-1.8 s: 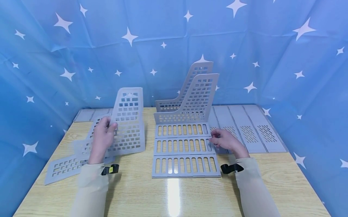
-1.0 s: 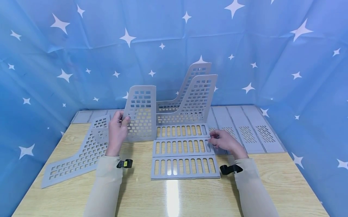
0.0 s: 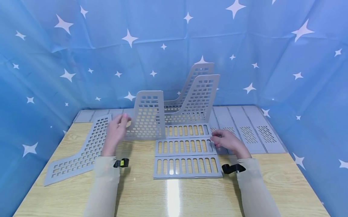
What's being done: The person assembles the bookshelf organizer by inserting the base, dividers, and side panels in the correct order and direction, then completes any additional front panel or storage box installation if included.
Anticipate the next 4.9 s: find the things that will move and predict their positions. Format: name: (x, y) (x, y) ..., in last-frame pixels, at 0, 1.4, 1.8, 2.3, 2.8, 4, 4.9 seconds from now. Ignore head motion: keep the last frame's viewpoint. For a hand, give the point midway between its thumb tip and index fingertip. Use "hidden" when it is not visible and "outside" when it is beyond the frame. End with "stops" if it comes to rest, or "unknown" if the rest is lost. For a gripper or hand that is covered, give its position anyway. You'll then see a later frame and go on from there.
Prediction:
gray perforated divider: (147, 119) (173, 120) (179, 120) (185, 117) (191, 118) (204, 114) (205, 114)
left hand: (131, 116) (146, 128) (152, 129) (155, 129) (160, 129) (171, 125) (114, 136)

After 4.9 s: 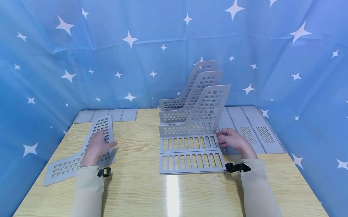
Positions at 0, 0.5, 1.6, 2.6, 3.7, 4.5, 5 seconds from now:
gray perforated divider: (94, 151) (96, 148) (119, 128) (145, 130) (156, 133) (184, 133) (185, 133)
left hand: (114, 136) (103, 144) (112, 126) (138, 130) (156, 137) (178, 143) (158, 148)
right hand: (222, 136) (222, 137) (221, 136) (221, 135) (224, 141) (221, 143) (221, 143)

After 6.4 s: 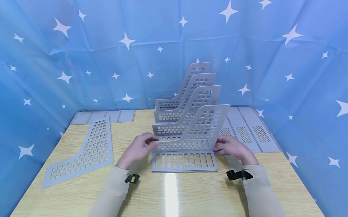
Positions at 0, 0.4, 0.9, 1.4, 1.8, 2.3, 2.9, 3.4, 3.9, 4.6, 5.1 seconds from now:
gray perforated divider: (91, 155) (91, 155) (94, 153) (94, 153) (107, 144) (123, 137) (135, 141) (134, 144) (132, 151) (146, 151) (148, 151)
left hand: (162, 142) (121, 138) (100, 149) (99, 152) (103, 144) (123, 137) (135, 141) (135, 145) (135, 157) (148, 159) (151, 158)
right hand: (216, 145) (217, 147) (216, 148) (216, 148) (216, 148) (216, 148) (216, 148) (216, 150) (218, 153) stops

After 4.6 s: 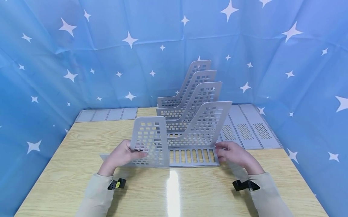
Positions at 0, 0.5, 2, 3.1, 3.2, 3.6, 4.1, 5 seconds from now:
gray perforated divider: (202, 128) (202, 128) (202, 128) (202, 128) (202, 128) (202, 128) (202, 128) (195, 114)
gray perforated divider: (149, 146) (152, 147) (179, 148) (204, 148) (203, 146) (204, 149) (203, 150) (199, 138)
gray slotted organizer base with dividers: (185, 136) (186, 136) (186, 134) (184, 134) (184, 134) (184, 134) (183, 134) (179, 129)
left hand: (151, 154) (154, 154) (155, 159) (177, 159) (178, 159) (174, 159) (155, 140) (153, 140)

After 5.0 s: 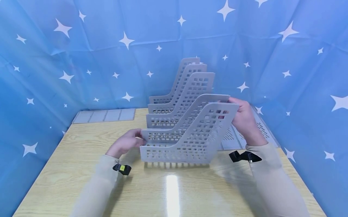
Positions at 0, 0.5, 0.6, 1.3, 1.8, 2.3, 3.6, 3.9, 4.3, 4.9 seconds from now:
gray perforated divider: (191, 96) (187, 96) (186, 99) (160, 119) (155, 119) (145, 118) (141, 118) (141, 119) (141, 120) (140, 122)
gray perforated divider: (192, 115) (186, 114) (185, 116) (157, 136) (153, 137) (149, 135) (140, 133) (139, 133) (139, 139) (137, 140)
gray perforated divider: (197, 139) (186, 137) (182, 139) (149, 155) (146, 157) (142, 159) (137, 158) (136, 159) (130, 161) (129, 161)
gray slotted organizer base with dividers: (177, 130) (161, 121) (158, 121) (136, 117) (132, 118) (127, 118) (122, 118) (121, 118) stops
large gray vented panel: (238, 130) (238, 130) (238, 130) (238, 130) (238, 130) (237, 127) (233, 136) (233, 138) (231, 140) (230, 139)
right hand: (221, 104) (224, 109) (224, 114) (216, 146) (230, 137) (248, 137) (248, 151) (240, 144) (233, 144) (225, 149)

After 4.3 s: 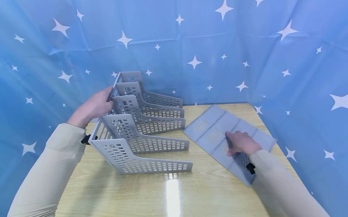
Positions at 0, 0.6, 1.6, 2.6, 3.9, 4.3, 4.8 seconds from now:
large gray vented panel: (229, 139) (228, 139) (216, 135) stops
right hand: (232, 144) (224, 149) (198, 152) (196, 167) (196, 147) stops

